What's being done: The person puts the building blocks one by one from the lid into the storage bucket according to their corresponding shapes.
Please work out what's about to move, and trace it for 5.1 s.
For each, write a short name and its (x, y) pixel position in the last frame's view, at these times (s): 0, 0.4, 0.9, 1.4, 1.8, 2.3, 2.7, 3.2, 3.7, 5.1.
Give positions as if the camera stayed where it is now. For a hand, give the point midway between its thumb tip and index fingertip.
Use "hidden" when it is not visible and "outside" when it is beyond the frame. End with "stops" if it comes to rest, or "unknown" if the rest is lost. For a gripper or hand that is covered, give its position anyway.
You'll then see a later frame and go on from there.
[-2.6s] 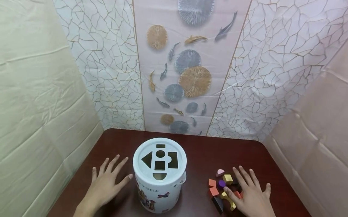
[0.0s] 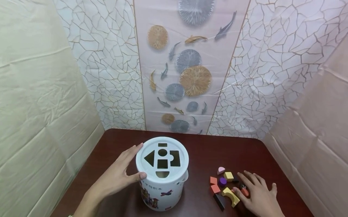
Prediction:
plain dark purple cube block: (235, 179) (235, 179) (235, 179) (237, 178) (240, 174) (240, 170) (235, 166) (223, 161) (210, 158) (167, 157)
right hand: (237, 180) (238, 181) (239, 176) (236, 177) (240, 173) (241, 170) (237, 167) (227, 161) (214, 158) (173, 156)

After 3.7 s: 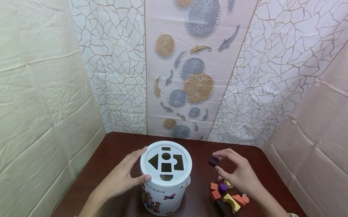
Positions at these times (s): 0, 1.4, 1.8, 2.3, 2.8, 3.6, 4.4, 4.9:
plain dark purple cube block: (214, 161) (173, 160) (169, 162) (166, 164) hidden hidden hidden hidden
right hand: (217, 162) (177, 159) (174, 162) (171, 163) (177, 162) (210, 163) (236, 182) (247, 188)

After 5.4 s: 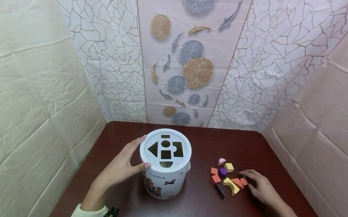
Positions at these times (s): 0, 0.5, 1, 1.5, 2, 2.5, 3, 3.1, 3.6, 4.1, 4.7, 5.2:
dark purple cube block with letter K: (243, 177) (245, 176) (245, 169) (241, 165) (236, 160) (227, 156) (214, 153) (211, 152) (202, 151) (196, 151) (189, 150) (184, 148)
right hand: (246, 178) (245, 175) (245, 167) (242, 164) (239, 160) (230, 156) (218, 153) (215, 152) (206, 151) (200, 149) (193, 148) (188, 146)

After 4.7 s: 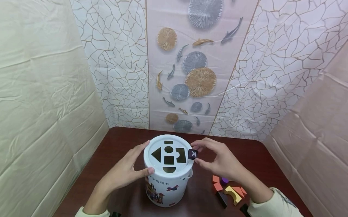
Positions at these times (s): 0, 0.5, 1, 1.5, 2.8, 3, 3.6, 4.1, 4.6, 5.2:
dark purple cube block with letter K: (192, 154) (187, 153) (177, 153) (172, 155) hidden hidden hidden hidden hidden hidden
right hand: (196, 153) (191, 151) (181, 152) (176, 154) (178, 154) (183, 153) (205, 153) (218, 156) (228, 159) (234, 164)

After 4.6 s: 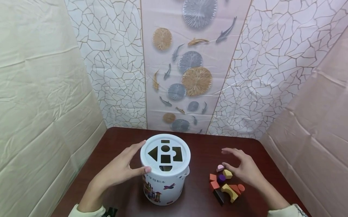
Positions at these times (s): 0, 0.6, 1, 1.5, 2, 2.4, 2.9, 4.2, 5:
right hand: (225, 157) (230, 162) (227, 164) (222, 167) (221, 167) (221, 166) (220, 168) (222, 164) (220, 163)

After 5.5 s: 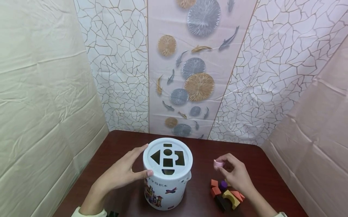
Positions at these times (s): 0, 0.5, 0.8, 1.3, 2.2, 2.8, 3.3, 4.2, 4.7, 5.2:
pink semicircle block: (218, 165) (211, 162) (208, 161) (201, 161) (187, 159) (179, 161) (171, 164) (167, 169) hidden hidden
right hand: (219, 165) (213, 162) (211, 161) (204, 160) (189, 160) (181, 161) (173, 164) (169, 167) (177, 166) (193, 163)

